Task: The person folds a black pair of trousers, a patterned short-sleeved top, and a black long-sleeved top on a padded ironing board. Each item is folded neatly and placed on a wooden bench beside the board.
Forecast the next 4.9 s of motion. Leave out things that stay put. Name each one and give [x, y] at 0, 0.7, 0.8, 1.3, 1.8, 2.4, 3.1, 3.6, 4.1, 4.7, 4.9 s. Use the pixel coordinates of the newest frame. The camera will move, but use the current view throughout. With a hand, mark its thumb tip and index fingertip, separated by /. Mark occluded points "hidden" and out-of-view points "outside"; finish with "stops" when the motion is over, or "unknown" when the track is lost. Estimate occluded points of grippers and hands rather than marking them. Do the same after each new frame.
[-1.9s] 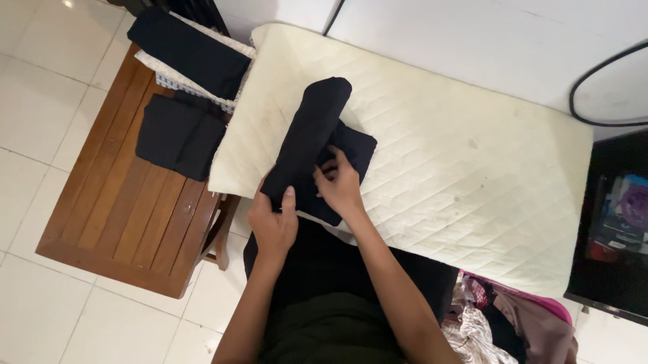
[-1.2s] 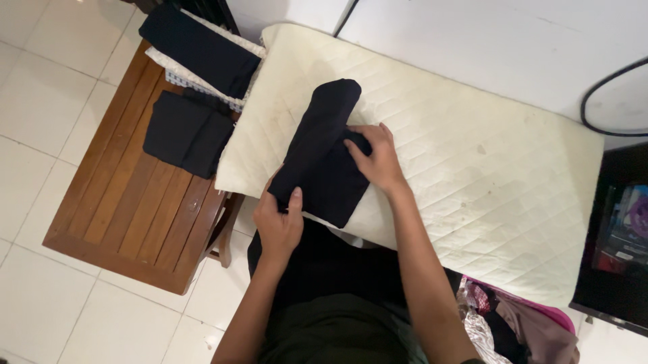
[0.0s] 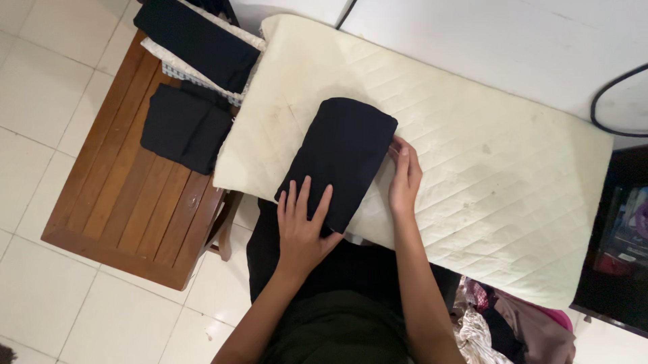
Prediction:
black trousers: [339, 164] [344, 165] [345, 166] [342, 164] [343, 170] [299, 172] [258, 171] [231, 146] [197, 136] [179, 112] [186, 114]
left hand: [344, 226]/[330, 188] [357, 234]/[335, 188] [345, 210]/[320, 177] [326, 201]/[283, 189] [320, 211]/[285, 196] [321, 234]/[273, 193] [266, 230]/[229, 203] [221, 222]/[205, 203] [186, 156]/[171, 138] [168, 129]/[148, 123] [174, 124]/[146, 124]
right hand: [405, 148]/[394, 136] [383, 153]/[404, 129] [386, 152]/[404, 129] [384, 157]/[401, 152] [377, 157]/[373, 148] [304, 185]/[325, 171] [266, 179]/[295, 132] [253, 132]/[257, 87] [187, 97]/[192, 75] [168, 78]/[185, 73] [178, 84]/[193, 69]

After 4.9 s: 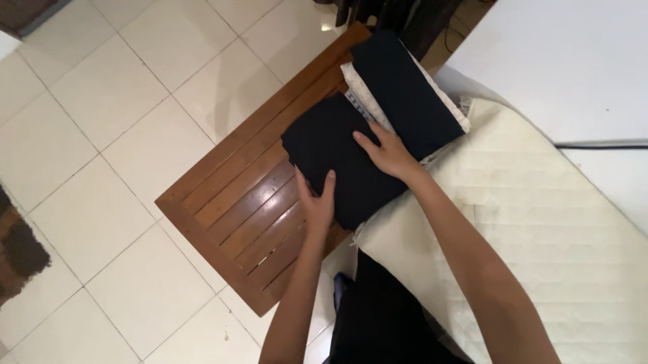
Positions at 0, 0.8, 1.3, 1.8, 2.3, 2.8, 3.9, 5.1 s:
left hand: [331, 171]/[299, 153] [332, 167]/[298, 154] [326, 166]/[315, 142] [331, 157]/[326, 133] [355, 254]/[353, 242] outside outside outside
right hand: [354, 134]/[366, 119] [351, 132]/[362, 118] [350, 141]/[356, 120] [342, 194]/[357, 164] [388, 303]/[397, 276] outside outside outside

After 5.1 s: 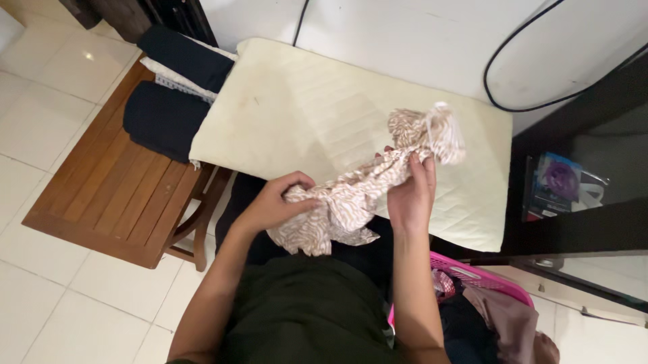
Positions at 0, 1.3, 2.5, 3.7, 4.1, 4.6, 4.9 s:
beige and white patterned short-sleeved top: [359, 192] [313, 153] [320, 130] [317, 137] [317, 141] [311, 138] [311, 135]
left hand: [318, 206]/[314, 190] [234, 97]/[243, 87] [272, 159]/[267, 152] [281, 114]/[292, 128] [267, 126]/[261, 130] [260, 120]/[247, 122] [255, 115]/[243, 113]
right hand: [412, 161]/[415, 142] [404, 132]/[409, 121] [354, 179]/[353, 175] [354, 154]/[355, 153] [366, 161]/[364, 162] [356, 162]/[366, 168] [362, 157]/[373, 165]

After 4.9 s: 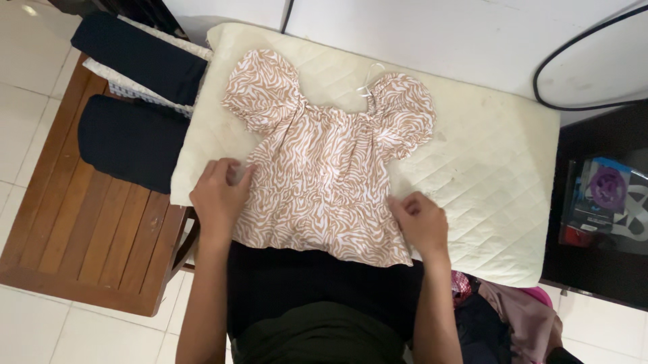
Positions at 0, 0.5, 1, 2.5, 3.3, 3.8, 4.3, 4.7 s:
beige and white patterned short-sleeved top: [324, 174] [321, 175] [319, 175] [317, 186] [314, 185] [303, 184] [308, 186] [309, 196]
left hand: [252, 167]/[236, 165] [361, 171]/[360, 153] [369, 173]/[367, 145] [319, 164]/[313, 134] [271, 144]/[268, 135] [244, 97]/[228, 95] [269, 99]/[266, 84] [319, 163]/[323, 140]
right hand: [389, 201]/[403, 209] [415, 123]/[444, 110] [418, 113]/[421, 113] [339, 189]/[338, 163] [353, 169]/[355, 147] [305, 174]/[306, 134] [307, 176]/[309, 136] [316, 178]/[320, 145]

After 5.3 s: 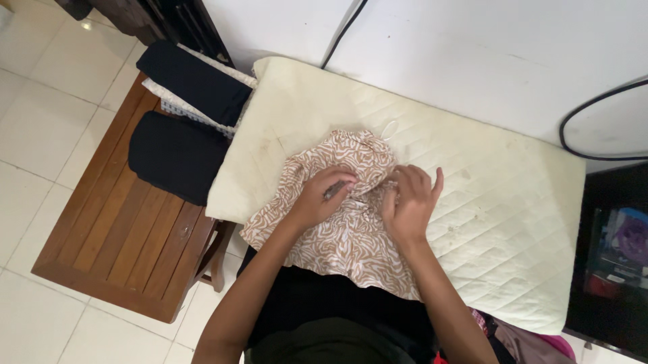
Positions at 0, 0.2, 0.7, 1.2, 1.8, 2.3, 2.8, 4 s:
beige and white patterned short-sleeved top: [342, 217] [342, 219] [339, 221] [340, 216] [337, 215] [342, 218] [344, 214] [368, 215]
left hand: [351, 189]/[356, 181] [353, 192]/[358, 185] [332, 182]/[331, 154] [313, 193]/[304, 164] [260, 234]/[243, 225] [268, 233]/[256, 229] [269, 241]/[265, 230] [382, 294]/[384, 287]
right hand: [388, 190]/[390, 174] [377, 173]/[382, 149] [353, 183]/[361, 150] [367, 189]/[373, 162] [394, 259]/[411, 236] [343, 172]/[333, 154] [319, 156]/[294, 151] [399, 173]/[386, 175]

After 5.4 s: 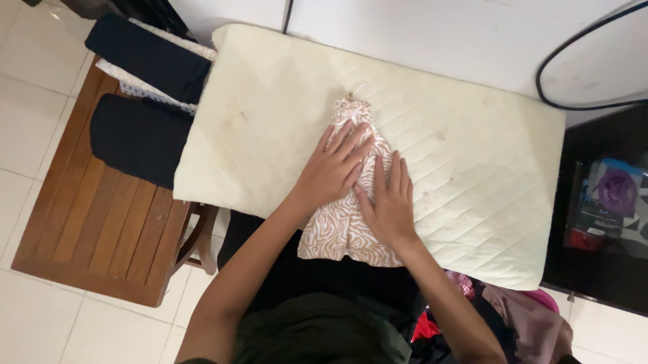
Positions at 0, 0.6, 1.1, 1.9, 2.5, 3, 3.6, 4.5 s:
beige and white patterned short-sleeved top: [353, 190] [350, 189] [352, 188] [355, 181] [352, 183] [354, 186] [353, 183] [357, 155]
left hand: [360, 164]/[371, 138] [357, 153]/[367, 134] [363, 152]/[375, 126] [333, 188]/[315, 165] [327, 231]/[312, 209] [324, 241]/[319, 205] [313, 224]/[331, 197] [334, 182]/[334, 174]
right hand: [358, 190]/[380, 157] [354, 201]/[372, 166] [338, 219]/[360, 181] [368, 234]/[392, 212] [380, 233]/[394, 224] [380, 246]/[392, 221] [399, 234]/[391, 215] [397, 181]/[403, 164]

